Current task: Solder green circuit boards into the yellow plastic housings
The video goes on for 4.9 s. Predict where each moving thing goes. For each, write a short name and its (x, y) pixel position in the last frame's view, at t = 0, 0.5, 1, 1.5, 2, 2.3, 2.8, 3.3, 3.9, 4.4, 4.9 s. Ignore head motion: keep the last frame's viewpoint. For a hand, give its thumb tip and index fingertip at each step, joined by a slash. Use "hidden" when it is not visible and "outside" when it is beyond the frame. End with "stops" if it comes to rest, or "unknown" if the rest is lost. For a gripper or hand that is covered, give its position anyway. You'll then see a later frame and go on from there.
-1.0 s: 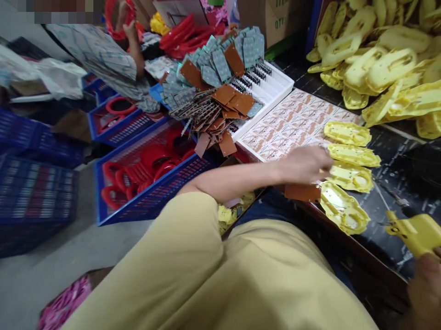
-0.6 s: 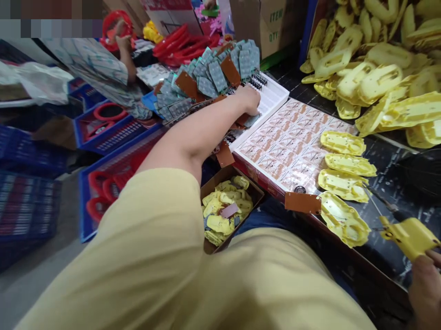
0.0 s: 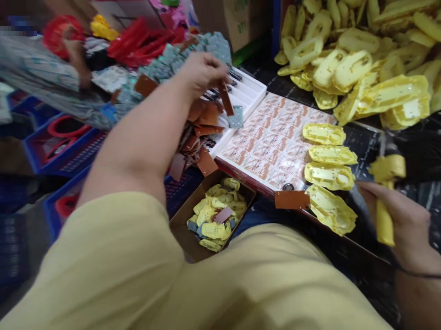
yellow soldering gun: (387, 174) (368, 178) (410, 235) (372, 228) (408, 231) (398, 223) (390, 218) (427, 224) (373, 141) (365, 137) (358, 150)
yellow plastic housing: (331, 210) (331, 210) (331, 210) (331, 210) (331, 210) (331, 210) (331, 210) (331, 210) (330, 211) (290, 209) hidden
yellow plastic housing: (329, 176) (332, 181) (336, 185) (337, 185) (336, 186) (336, 185) (338, 185) (339, 186) (335, 178) (315, 179) hidden
green and brown circuit board: (226, 99) (287, 167) hidden hidden hidden hidden (277, 186) (277, 186) (306, 174) hidden hidden
left hand: (241, 62)/(223, 75) (321, 168)/(324, 171) (325, 178)/(324, 182) (327, 180)/(324, 184) (327, 181)/(324, 184) (326, 178)/(323, 180) (325, 177)/(325, 180) (326, 178)/(325, 181) (297, 202)/(312, 187) (281, 187)/(298, 188) (262, 231)/(270, 197)
right hand: (351, 187)/(348, 183) (344, 195)/(343, 189) (410, 255)/(437, 234) (371, 246)/(371, 245) (402, 246)/(430, 235) (395, 238)/(420, 235) (396, 235)/(399, 237) (418, 246)/outside (348, 170)/(347, 159) (340, 167)/(341, 152) (335, 179)/(335, 167)

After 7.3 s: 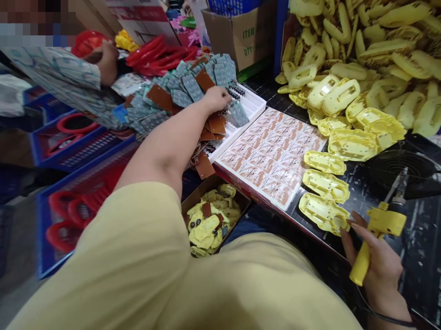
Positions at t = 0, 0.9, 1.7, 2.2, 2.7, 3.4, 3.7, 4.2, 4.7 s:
yellow soldering gun: (379, 220) (372, 213) (383, 220) (402, 237) (379, 250) (353, 266) (352, 265) (384, 271) (374, 262)
green and brown circuit board: (238, 114) (327, 215) (276, 211) hidden hidden hidden hidden hidden hidden
left hand: (233, 99)/(231, 100) (313, 203)/(318, 198) (312, 209)/(313, 213) (312, 203)/(313, 206) (309, 203)/(311, 207) (313, 203)/(311, 203) stops

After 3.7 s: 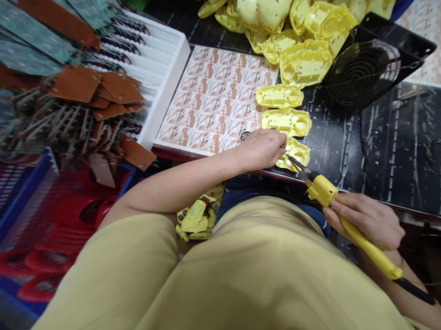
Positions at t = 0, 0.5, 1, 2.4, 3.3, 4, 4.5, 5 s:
yellow soldering gun: (323, 190) (348, 183) (340, 179) (339, 118) (328, 85) (359, 92) (323, 113) hidden
yellow plastic housing: (286, 122) (286, 122) (286, 122) (286, 122) (286, 122) (286, 122) (295, 131) (296, 133)
green and brown circuit board: hidden hidden hidden hidden (262, 120) (267, 129) (248, 107) (251, 114)
left hand: (279, 149)/(279, 150) (280, 149)/(279, 150) (279, 149)/(279, 152) (187, 104)/(195, 109) (238, 82)/(250, 114) (307, 83)/(285, 109) (279, 126)/(285, 130) (282, 131)/(284, 135)
right hand: (323, 210)/(324, 208) (345, 200)/(363, 186) (340, 190)/(345, 183) (313, 145)/(312, 135) (288, 131)/(309, 120) (302, 137)/(316, 125) (302, 141)/(302, 138) unknown

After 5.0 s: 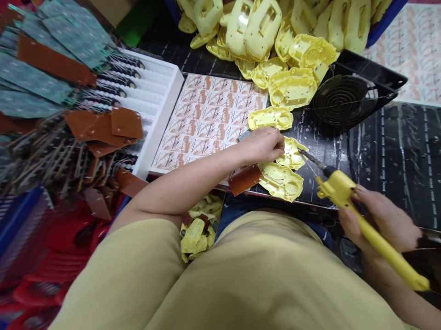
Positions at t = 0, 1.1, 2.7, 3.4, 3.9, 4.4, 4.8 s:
yellow soldering gun: hidden (338, 188) (337, 175) (374, 184) (357, 178) (377, 174) (306, 157)
yellow plastic housing: (280, 182) (280, 182) (280, 182) (287, 190) (185, 248) hidden hidden
yellow plastic housing: (271, 119) (271, 119) (271, 119) (271, 119) (271, 119) (272, 125) (257, 177)
yellow plastic housing: (292, 88) (292, 88) (292, 88) (292, 88) (292, 88) (295, 92) (276, 139)
yellow plastic housing: hidden hidden hidden hidden hidden (269, 74) (267, 116)
green and brown circuit board: (245, 137) (246, 137) (257, 153) (250, 140) hidden hidden hidden
left hand: (276, 151)/(279, 155) (275, 150)/(278, 155) (277, 148)/(282, 148) (286, 191)/(300, 167) (218, 224)/(229, 191) (289, 109)/(293, 85) (266, 146)/(269, 132)

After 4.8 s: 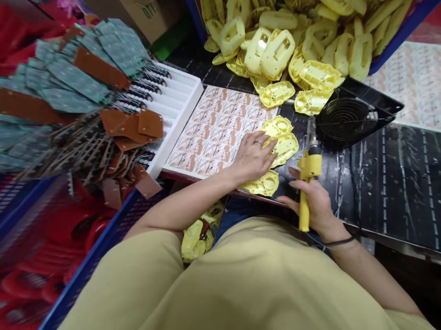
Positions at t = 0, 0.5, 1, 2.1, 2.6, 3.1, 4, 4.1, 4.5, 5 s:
yellow soldering gun: (310, 167) (306, 179) (389, 186) (308, 172) (314, 168) (321, 164) (329, 174) (324, 180) (312, 173) hidden
yellow plastic housing: (262, 183) (274, 185) (330, 184) (285, 188) (288, 188) (290, 188) (283, 193) (283, 193) (286, 188) (286, 187)
yellow plastic housing: (283, 148) (272, 150) (292, 172) (289, 161) (281, 159) stops
green and brown circuit board: (150, 124) (150, 124) (150, 124) (150, 124) (149, 126) (108, 80) (284, 194) (276, 190) hidden hidden
left hand: (273, 154)/(276, 142) (262, 146)/(267, 141) (286, 184)/(297, 172) (282, 158)/(293, 145) (159, 114)/(150, 105) (50, 33)/(116, 54) (293, 178)/(285, 173) (286, 157)/(277, 162) (271, 183)/(276, 185) (273, 186)/(274, 189)
right hand: (281, 194)/(286, 184) (287, 198)/(285, 196) (332, 204)/(349, 197) (293, 199)/(289, 193) unknown

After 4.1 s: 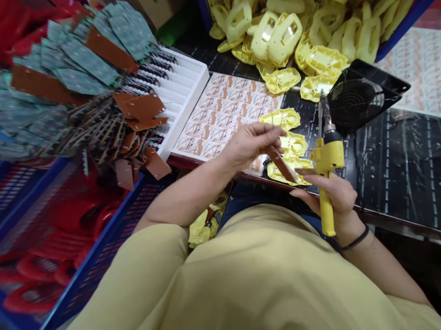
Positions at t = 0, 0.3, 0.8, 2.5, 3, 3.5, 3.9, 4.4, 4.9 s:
yellow soldering gun: (329, 157) (316, 156) hidden (356, 195) (325, 200) (344, 197) (339, 193) stops
left hand: (294, 132)/(283, 141) (276, 166)/(280, 168) (277, 169)/(278, 174) (275, 169)/(277, 171) (276, 168)/(277, 172) (276, 169)/(277, 173) (279, 166)/(282, 169) (282, 172)/(283, 174) (278, 167)/(281, 170)
right hand: (292, 186)/(299, 178) (292, 182)/(298, 169) unknown

